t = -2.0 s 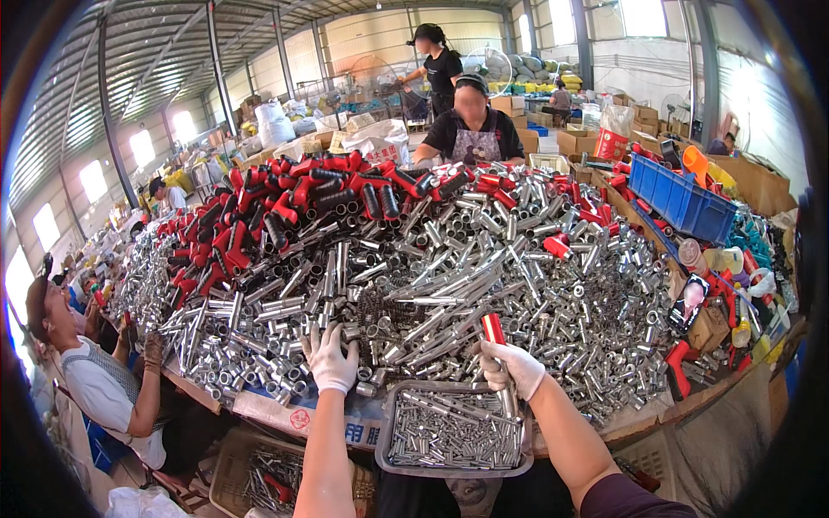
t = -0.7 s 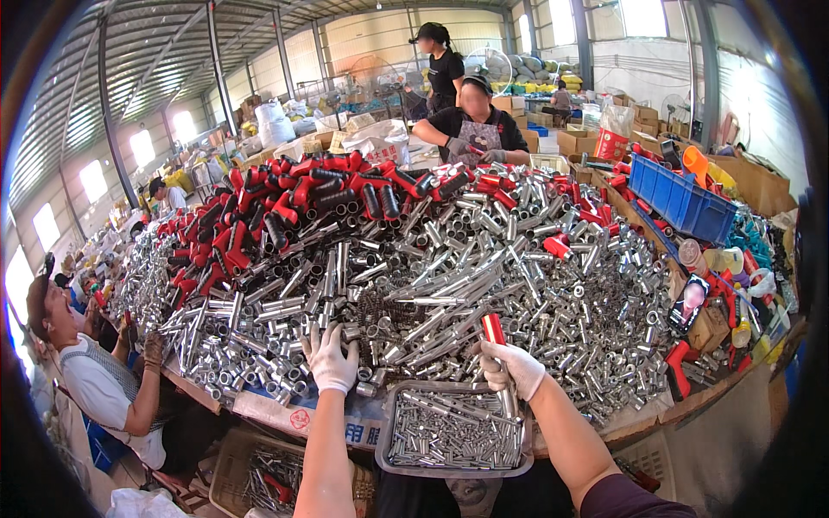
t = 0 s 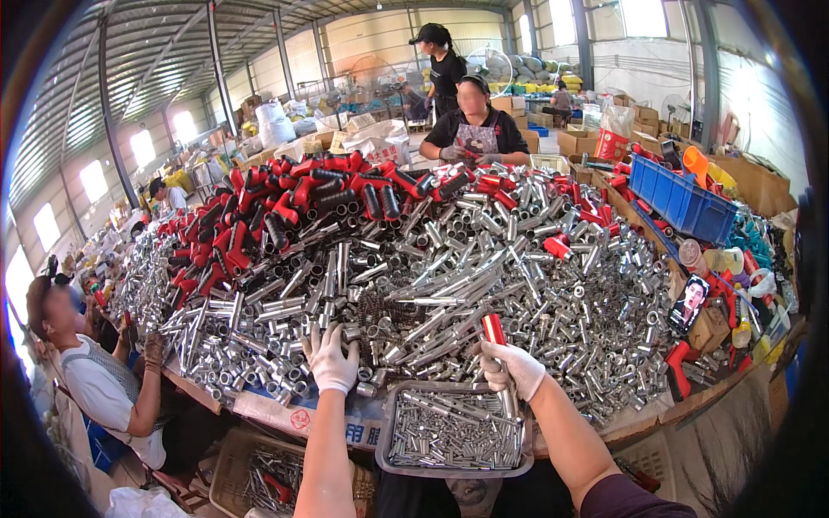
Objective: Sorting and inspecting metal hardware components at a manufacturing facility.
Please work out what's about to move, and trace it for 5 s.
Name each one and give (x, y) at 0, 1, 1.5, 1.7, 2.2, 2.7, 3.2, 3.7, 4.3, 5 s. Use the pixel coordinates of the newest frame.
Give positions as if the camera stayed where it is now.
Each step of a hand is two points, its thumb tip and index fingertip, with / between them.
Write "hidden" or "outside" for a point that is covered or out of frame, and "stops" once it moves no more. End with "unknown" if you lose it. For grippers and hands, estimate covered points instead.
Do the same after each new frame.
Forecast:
right hand: (485, 342)/(476, 353) (504, 330)/(497, 339) (504, 329)/(495, 336) (503, 329)/(494, 336) (498, 336)/(491, 346) (488, 345)/(481, 354) stops

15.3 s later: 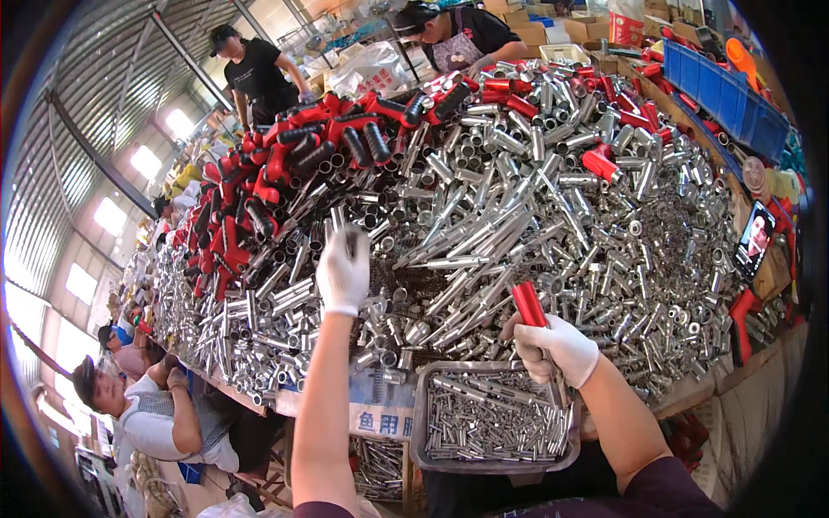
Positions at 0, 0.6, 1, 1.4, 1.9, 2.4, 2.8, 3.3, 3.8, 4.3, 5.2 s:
metal tool shaft with red sleeve: (538, 330) (542, 331) (537, 338) (541, 346) (535, 472) (534, 496) (518, 501) (528, 509) (526, 508) outside (507, 494)
red and black pistol-grip handle: (376, 140) (370, 139) (362, 192) (370, 297) (450, 461) (476, 479) (469, 474) (481, 472) (488, 457) (486, 490) (453, 467)
left hand: (369, 238)/(360, 232) (380, 155)/(359, 148) (375, 211)/(356, 199) (384, 315)/(362, 287) (460, 479)/(444, 454) (498, 476)/(473, 470) (480, 466)/(466, 468) (501, 466)/(493, 465) (507, 472)/(471, 482) (460, 493)/(449, 495) (470, 462)/(433, 462)
right hand: (517, 330)/(516, 335) (517, 332)/(512, 339) (510, 337)/(512, 343) (511, 367)/(511, 357) (517, 481)/(524, 460) (521, 506)/(527, 494) outside/(505, 509) outside outside/(500, 517) outside (493, 504)/(497, 489)

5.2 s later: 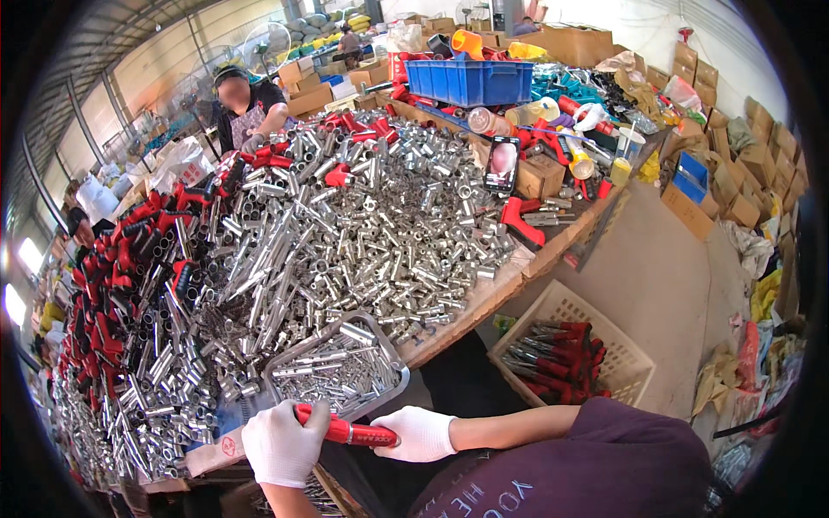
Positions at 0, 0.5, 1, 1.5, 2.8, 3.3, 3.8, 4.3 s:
metal tool shaft with red sleeve: (386, 438) (395, 441) (402, 429) (391, 426) (405, 409) (385, 435) (380, 449) (375, 436)
red and black pistol-grip handle: (308, 417) (313, 425) (325, 417) (316, 403) (307, 435) (306, 415) (291, 394) (299, 386)
left hand: (316, 405)/(295, 423) (334, 417)/(311, 428) (342, 413)/(317, 412) (337, 389)/(323, 402) (300, 456)/(298, 412) (314, 409)/(297, 419) (278, 425)/(275, 375) (289, 406)/(288, 358)
right hand: (378, 450)/(377, 440) (386, 460)/(385, 451) (389, 457)/(391, 456) (378, 446)/(379, 437) (395, 424)/(391, 419) (374, 455)/(372, 448) (380, 482)/(376, 483) (364, 455)/(377, 455)

